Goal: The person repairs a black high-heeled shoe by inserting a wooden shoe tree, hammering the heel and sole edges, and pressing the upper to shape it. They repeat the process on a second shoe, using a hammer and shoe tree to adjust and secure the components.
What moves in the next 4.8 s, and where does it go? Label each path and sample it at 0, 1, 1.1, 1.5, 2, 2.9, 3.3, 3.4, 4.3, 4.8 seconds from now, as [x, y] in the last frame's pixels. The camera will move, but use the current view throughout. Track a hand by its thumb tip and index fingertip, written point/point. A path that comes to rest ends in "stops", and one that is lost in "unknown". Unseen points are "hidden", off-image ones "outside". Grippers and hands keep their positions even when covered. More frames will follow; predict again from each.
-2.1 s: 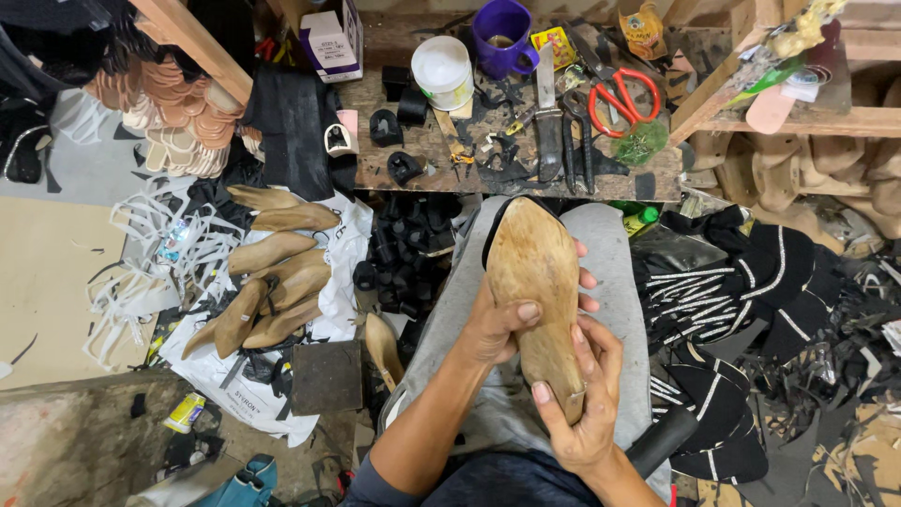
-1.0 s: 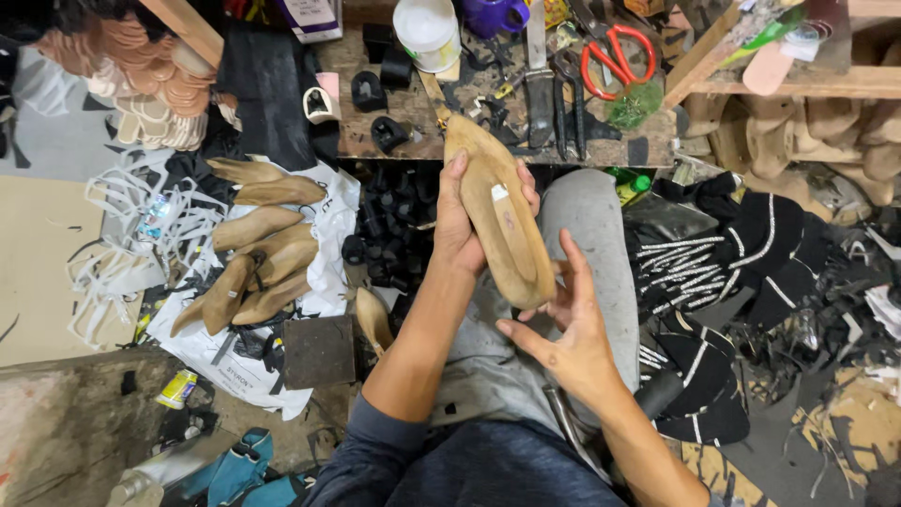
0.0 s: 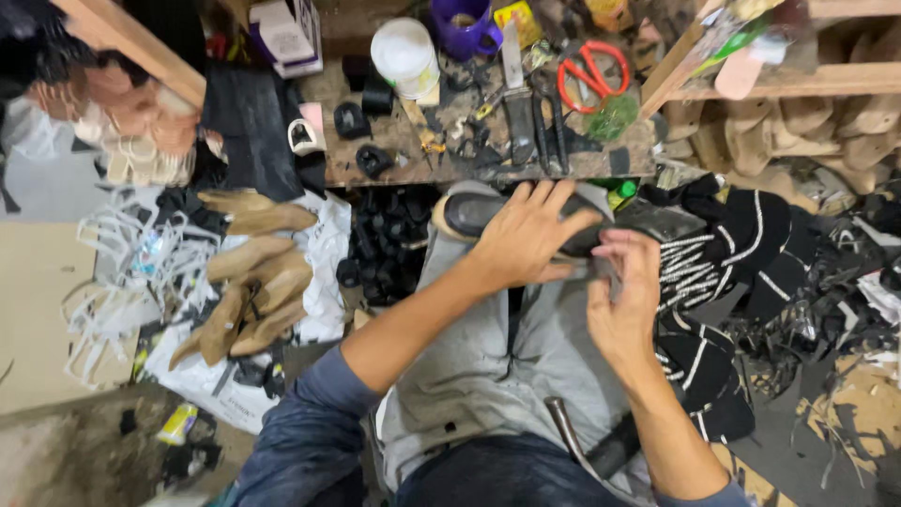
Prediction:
wooden shoe last with black insole: [518, 221] [521, 230] [536, 233] [541, 232] [541, 231] [493, 229] [485, 225] [485, 225] [519, 223] [540, 231]
hammer with black handle: [608, 453] [608, 453] [608, 453] [608, 453] [608, 453] [608, 453] [608, 453] [608, 453] [608, 453] [580, 383]
left hand: [570, 256]/[598, 208] [491, 257]/[482, 204] [495, 258]/[486, 205] [499, 258]/[491, 206] stops
right hand: [598, 276]/[598, 237] [585, 247]/[557, 201] [609, 161]/[604, 138] [617, 114]/[597, 115] [616, 115]/[609, 109] [496, 242]/[492, 223] [486, 227]/[488, 217] [491, 231]/[491, 220] [519, 269]/[518, 243] [617, 414]/[606, 380]

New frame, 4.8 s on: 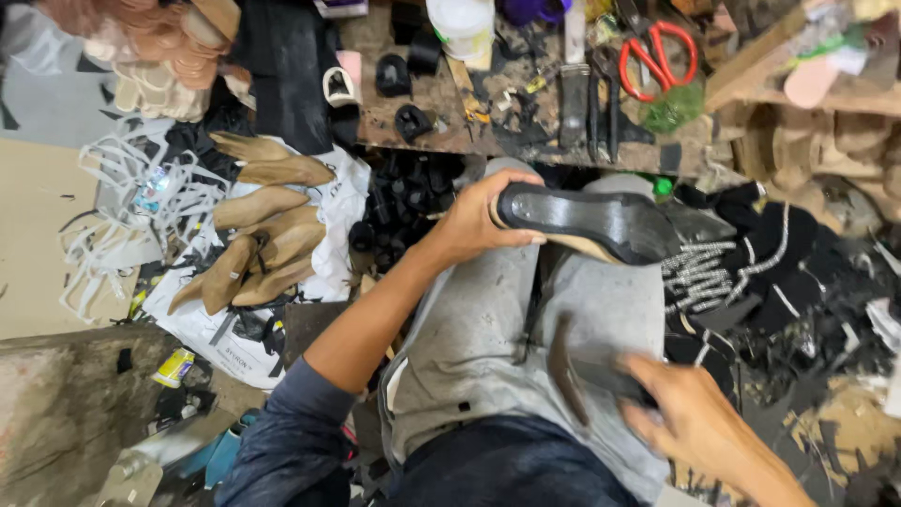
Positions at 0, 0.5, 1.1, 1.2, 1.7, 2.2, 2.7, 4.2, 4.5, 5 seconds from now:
wooden shoe last with black insole: [584, 221] [580, 217] [593, 221] [589, 222] [639, 281] [564, 306] [556, 293] [554, 380] [559, 381] [563, 358]
hammer with black handle: [602, 380] [642, 288] [598, 274] [620, 327] [636, 444] stops
left hand: [536, 241]/[538, 184] [537, 242]/[539, 187] [535, 242]/[539, 185] [533, 243]/[541, 184] [656, 300]/[646, 193] [562, 283]/[602, 200] [548, 254]/[578, 188] [554, 329]/[585, 315] [560, 330]/[591, 309] [549, 311]/[544, 268]
right hand: [632, 414]/[624, 379] [597, 301]/[597, 282] [579, 306]/[590, 289] [606, 347]/[614, 332] [596, 381]/[648, 328] [535, 385]/[601, 349] [538, 380]/[597, 332] [562, 312]/[574, 284] [567, 305]/[578, 299] [584, 280]/[591, 282]

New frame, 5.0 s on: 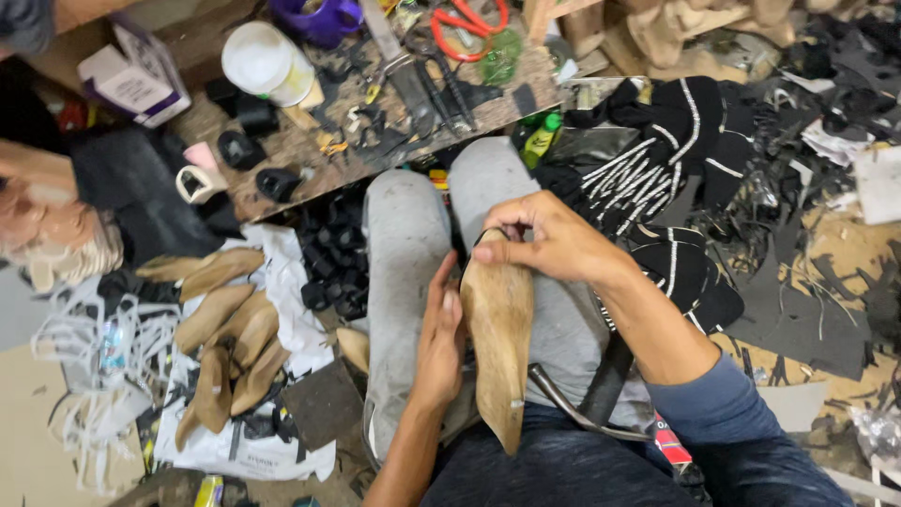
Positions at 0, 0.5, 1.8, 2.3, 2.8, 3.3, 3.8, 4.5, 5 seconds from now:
wooden shoe last with black insole: [498, 335] [526, 325] [509, 340] [513, 338] [513, 336] [540, 326] [549, 345] stops
black shoe upper with rhinestone strap: [669, 270] [669, 270] [669, 270] [684, 268] [673, 256] [833, 183] [546, 265] [539, 276] [522, 246]
left hand: [459, 301]/[456, 258] [543, 379]/[481, 283] [517, 402]/[459, 308] [525, 402]/[465, 307] [526, 400]/[465, 307] [527, 352]/[479, 288] [492, 288]/[483, 263] [495, 297]/[491, 308] [478, 295]/[475, 300]
right hand: [478, 257]/[491, 254] [496, 242]/[512, 242] [679, 283]/[694, 300] [679, 299]/[704, 299] [689, 262]/[698, 271] [896, 256]/[887, 234] [594, 279]/[592, 270] [588, 303]/[595, 304] [587, 272]/[590, 264]

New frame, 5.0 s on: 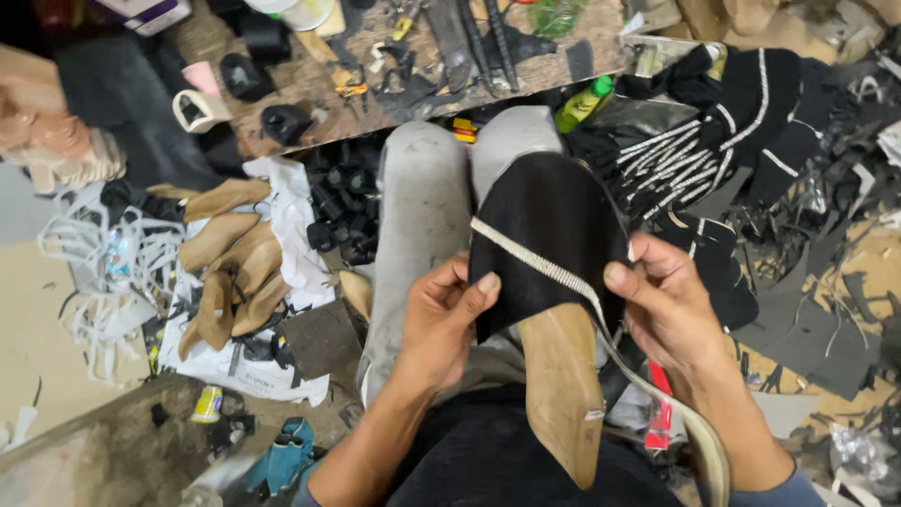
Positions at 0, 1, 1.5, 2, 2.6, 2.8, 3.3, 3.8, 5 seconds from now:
wooden shoe last with black insole: [558, 352] [518, 446] [514, 423] [511, 414] [508, 411] [507, 414] [508, 416] [509, 407] [485, 416]
black shoe upper with rhinestone strap: [546, 239] [515, 360] [492, 334] [491, 326] [487, 320] [485, 324] [496, 322] [496, 311] [460, 321]
left hand: [490, 287]/[486, 292] [463, 407]/[446, 398] [409, 303]/[455, 299] [451, 283]/[475, 285] [465, 290]/[468, 286] [457, 301]/[458, 301] [450, 359]/[461, 324] [449, 343]/[459, 323] [428, 356]/[426, 306]
right hand: [611, 277]/[616, 269] [579, 382]/[592, 377] [565, 338]/[578, 332] [566, 335]/[582, 332] [560, 337]/[578, 334] [559, 336]/[578, 335] [563, 338]/[575, 334] [561, 333]/[572, 329] [522, 346]/[539, 344]

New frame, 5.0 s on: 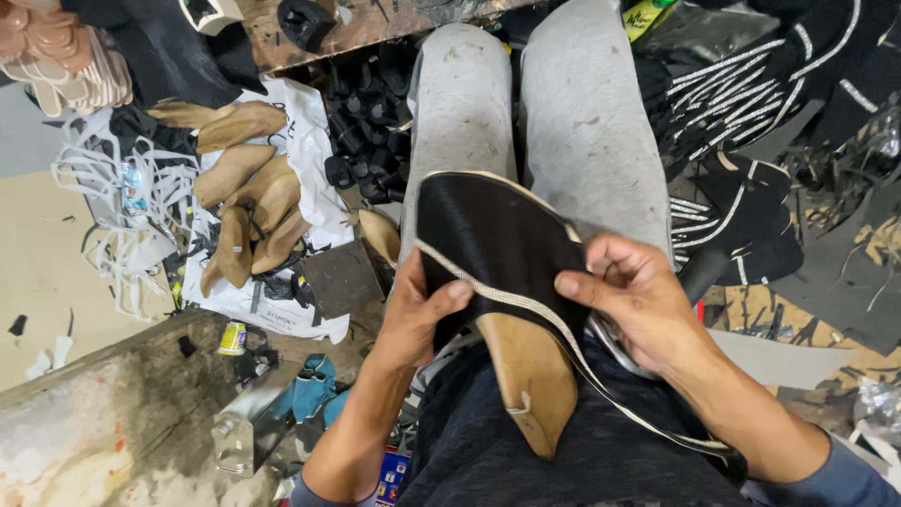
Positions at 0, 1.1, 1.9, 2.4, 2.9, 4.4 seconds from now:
wooden shoe last with black insole: [524, 352] [527, 359] [459, 407] [463, 407] [531, 375] [551, 368]
black shoe upper with rhinestone strap: [500, 253] [497, 261] [454, 320] [453, 318] [516, 269] [548, 257]
left hand: [466, 289]/[462, 238] [480, 299]/[477, 269] [405, 310]/[427, 299] [406, 315]/[427, 294] [492, 306]/[491, 255] [529, 309]/[521, 238]
right hand: [566, 282]/[585, 280] [584, 311]/[584, 311] [542, 345]/[546, 351] [542, 359]/[543, 367] [609, 332]/[592, 312] [605, 267]/[632, 256]

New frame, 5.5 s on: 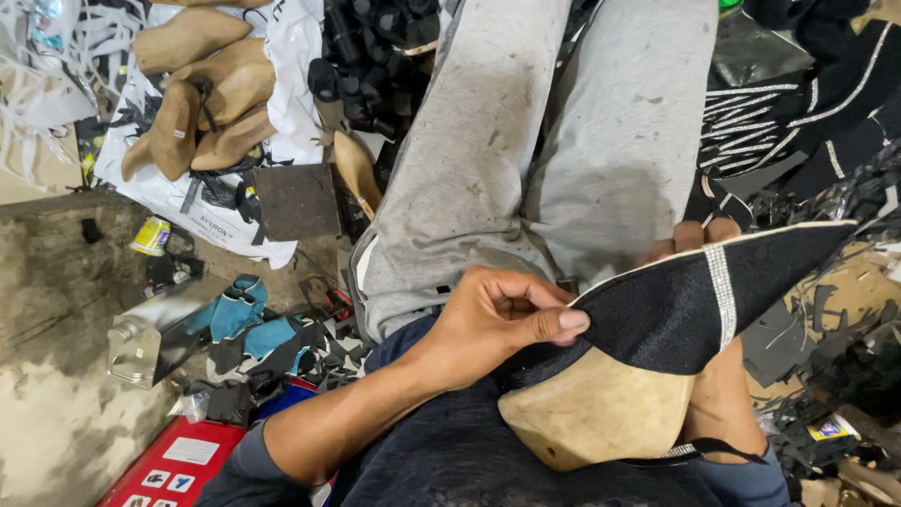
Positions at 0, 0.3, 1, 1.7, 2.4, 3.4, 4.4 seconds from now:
wooden shoe last with black insole: [619, 394] [609, 393] [544, 354] [469, 348] [443, 367] [451, 369] [476, 266]
black shoe upper with rhinestone strap: [683, 299] [676, 295] [580, 234] [472, 236] [445, 265] [446, 275] [460, 116]
left hand: [572, 320]/[573, 317] [568, 316]/[576, 311] [486, 262]/[510, 233] [466, 293]/[462, 224] [430, 292]/[440, 248] [456, 309]/[461, 206] [360, 124]/[476, 92]
right hand: [715, 253]/[711, 258] [713, 249]/[712, 267] [634, 255]/[658, 239] [528, 281]/[543, 268] [525, 334]/[527, 343] [518, 360]/[521, 354] [540, 324]/[506, 236]

